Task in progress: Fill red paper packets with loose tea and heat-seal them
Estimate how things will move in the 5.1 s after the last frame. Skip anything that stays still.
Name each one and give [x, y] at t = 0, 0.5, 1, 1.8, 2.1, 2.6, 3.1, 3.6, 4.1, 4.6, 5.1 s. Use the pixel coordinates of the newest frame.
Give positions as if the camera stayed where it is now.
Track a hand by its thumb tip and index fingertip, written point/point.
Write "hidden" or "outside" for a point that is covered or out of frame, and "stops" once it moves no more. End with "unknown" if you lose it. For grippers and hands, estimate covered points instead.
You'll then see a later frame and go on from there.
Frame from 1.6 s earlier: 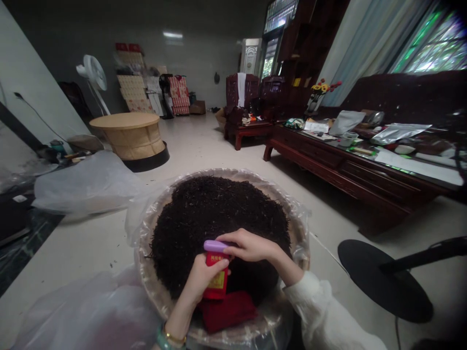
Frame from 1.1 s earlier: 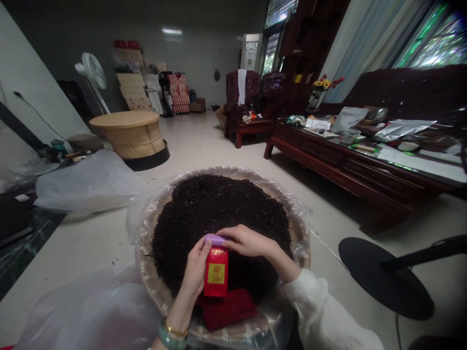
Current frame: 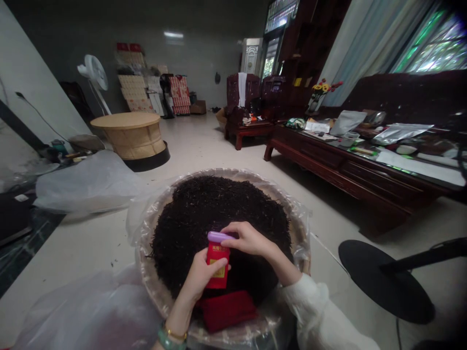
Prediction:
red tea packet with gold label: [217, 265] [216, 270] [216, 264] [221, 275] [219, 244] [110, 322] hidden hidden hidden hidden hidden
purple heat-sealing iron: [225, 239] [224, 241] [230, 228] [245, 232] stops
red tea packet with gold label: hidden hidden hidden hidden hidden hidden hidden hidden [216, 292] [222, 266] [222, 259]
left hand: [229, 257]/[223, 251] [218, 244]/[223, 249] [227, 256]/[223, 248] [235, 266]/[230, 257] [214, 248]/[208, 236] [201, 251]/[201, 238] [188, 247]/[190, 242] [211, 257]/[215, 252] [210, 257]/[213, 254] [220, 261]/[212, 240] [217, 254]/[211, 241]
right hand: [221, 244]/[218, 237] [218, 244]/[216, 242] [226, 232]/[224, 224] [214, 240]/[225, 247] [228, 222]/[233, 230] [211, 243]/[210, 249] [219, 278]/[213, 275] [222, 292]/[218, 298] [224, 287]/[225, 291] [231, 252]/[222, 244] [231, 242]/[223, 229]

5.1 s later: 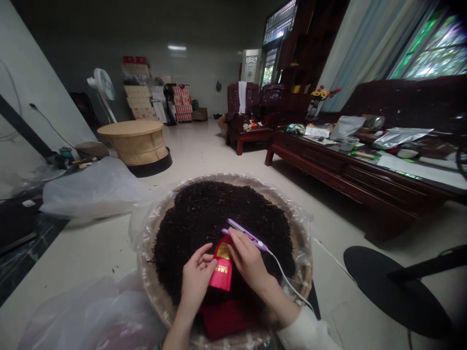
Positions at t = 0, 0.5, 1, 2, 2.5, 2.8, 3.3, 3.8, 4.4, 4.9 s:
purple heat-sealing iron: [247, 236] [247, 236] [247, 236] [247, 236] [247, 236] [247, 236] [247, 236] [247, 236] [240, 230] [253, 225]
red tea packet with gold label: [223, 263] [215, 249] [223, 271] [219, 256] [215, 255] [215, 257] [211, 266] [211, 263] [199, 258] [196, 257]
left hand: [218, 259]/[212, 245] [207, 248]/[207, 248] [213, 257]/[215, 251] [209, 264]/[215, 245] [207, 261]/[217, 244] [209, 263]/[218, 242] [217, 262]/[222, 250] [211, 270]/[209, 245] [205, 257]/[196, 243] [202, 258]/[194, 244]
right hand: [231, 246]/[223, 233] [228, 256]/[227, 249] [224, 251]/[217, 245] [217, 265]/[212, 260] [217, 250]/[210, 255] [219, 247]/[211, 262] [207, 282]/[217, 289] [208, 259]/[212, 271] [239, 240]/[238, 217] [220, 229]/[223, 211]

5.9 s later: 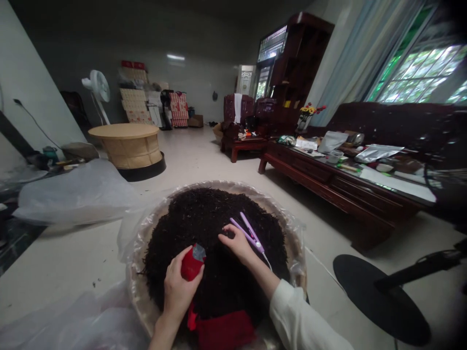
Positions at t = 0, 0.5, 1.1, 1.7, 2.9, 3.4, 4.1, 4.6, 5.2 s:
red tea packet with gold label: [193, 263] [204, 253] [208, 240] [183, 248] [205, 249] [208, 247] [212, 258] [214, 260] [212, 257]
handful of dark tea leaves: [228, 235] [222, 233] [214, 229] hidden hidden hidden hidden hidden hidden
left hand: [198, 263]/[190, 248] [208, 255]/[202, 240] [212, 243]/[203, 229] [192, 246]/[179, 234] [211, 250]/[200, 235] [215, 251]/[200, 231] [219, 259]/[216, 250] [222, 265]/[218, 254] [223, 261]/[216, 249]

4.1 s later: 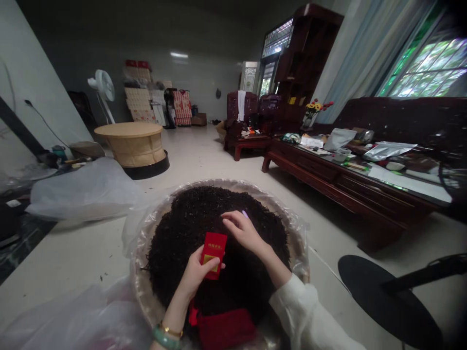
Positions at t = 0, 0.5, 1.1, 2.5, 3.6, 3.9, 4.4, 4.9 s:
purple heat-sealing iron: [247, 218] [247, 218] [247, 218] [247, 218] [247, 226] [247, 227] [243, 234] [229, 243]
red tea packet with gold label: [213, 256] [215, 258] [213, 254] [221, 267] [217, 267] [215, 263] [213, 263] [217, 269]
left hand: [220, 257]/[217, 248] [223, 263]/[219, 252] [224, 259]/[217, 247] [229, 266]/[223, 254] [229, 257]/[225, 251] [225, 254]/[222, 247] [225, 255]/[221, 247] [228, 257]/[224, 253]
right hand: [222, 222]/[218, 220] [218, 234]/[213, 234] [216, 248]/[212, 246] [203, 239]/[217, 241] [224, 223]/[230, 223] [244, 237]/[248, 221] [241, 242]/[236, 233] [235, 253]/[228, 243]

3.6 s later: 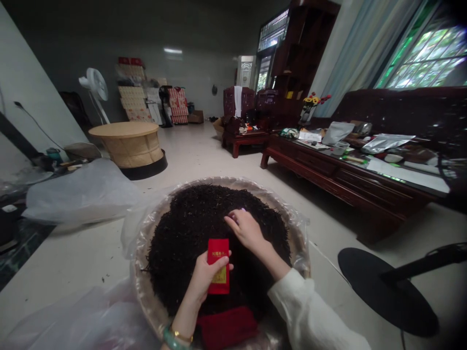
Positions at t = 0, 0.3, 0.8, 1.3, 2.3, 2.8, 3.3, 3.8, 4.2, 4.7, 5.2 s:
purple heat-sealing iron: [247, 225] [247, 226] [243, 234] [229, 244] [229, 245] [228, 247] [230, 243] [230, 244] [229, 244] [239, 226] [250, 240]
red tea packet with gold label: [218, 266] [216, 263] [214, 263] [218, 269] [219, 274] [221, 278] [221, 275] [221, 275] [220, 274] [218, 269] [223, 283]
left hand: [230, 256]/[226, 251] [226, 253]/[222, 246] [225, 254]/[222, 246] [229, 257]/[225, 252] [214, 239]/[218, 236] [218, 242]/[221, 239] [234, 268]/[229, 260] [235, 267]/[230, 260] [234, 266]/[229, 259] [232, 267]/[227, 260] [237, 281]/[233, 273]
right hand: [224, 222]/[230, 222] [244, 235]/[248, 219] [241, 241]/[237, 232] [235, 252]/[228, 242] [232, 250]/[227, 245] [224, 251]/[219, 247] [227, 245]/[224, 242] [226, 247]/[223, 244] [225, 246]/[222, 243] [237, 232]/[236, 223] [216, 248]/[227, 257]

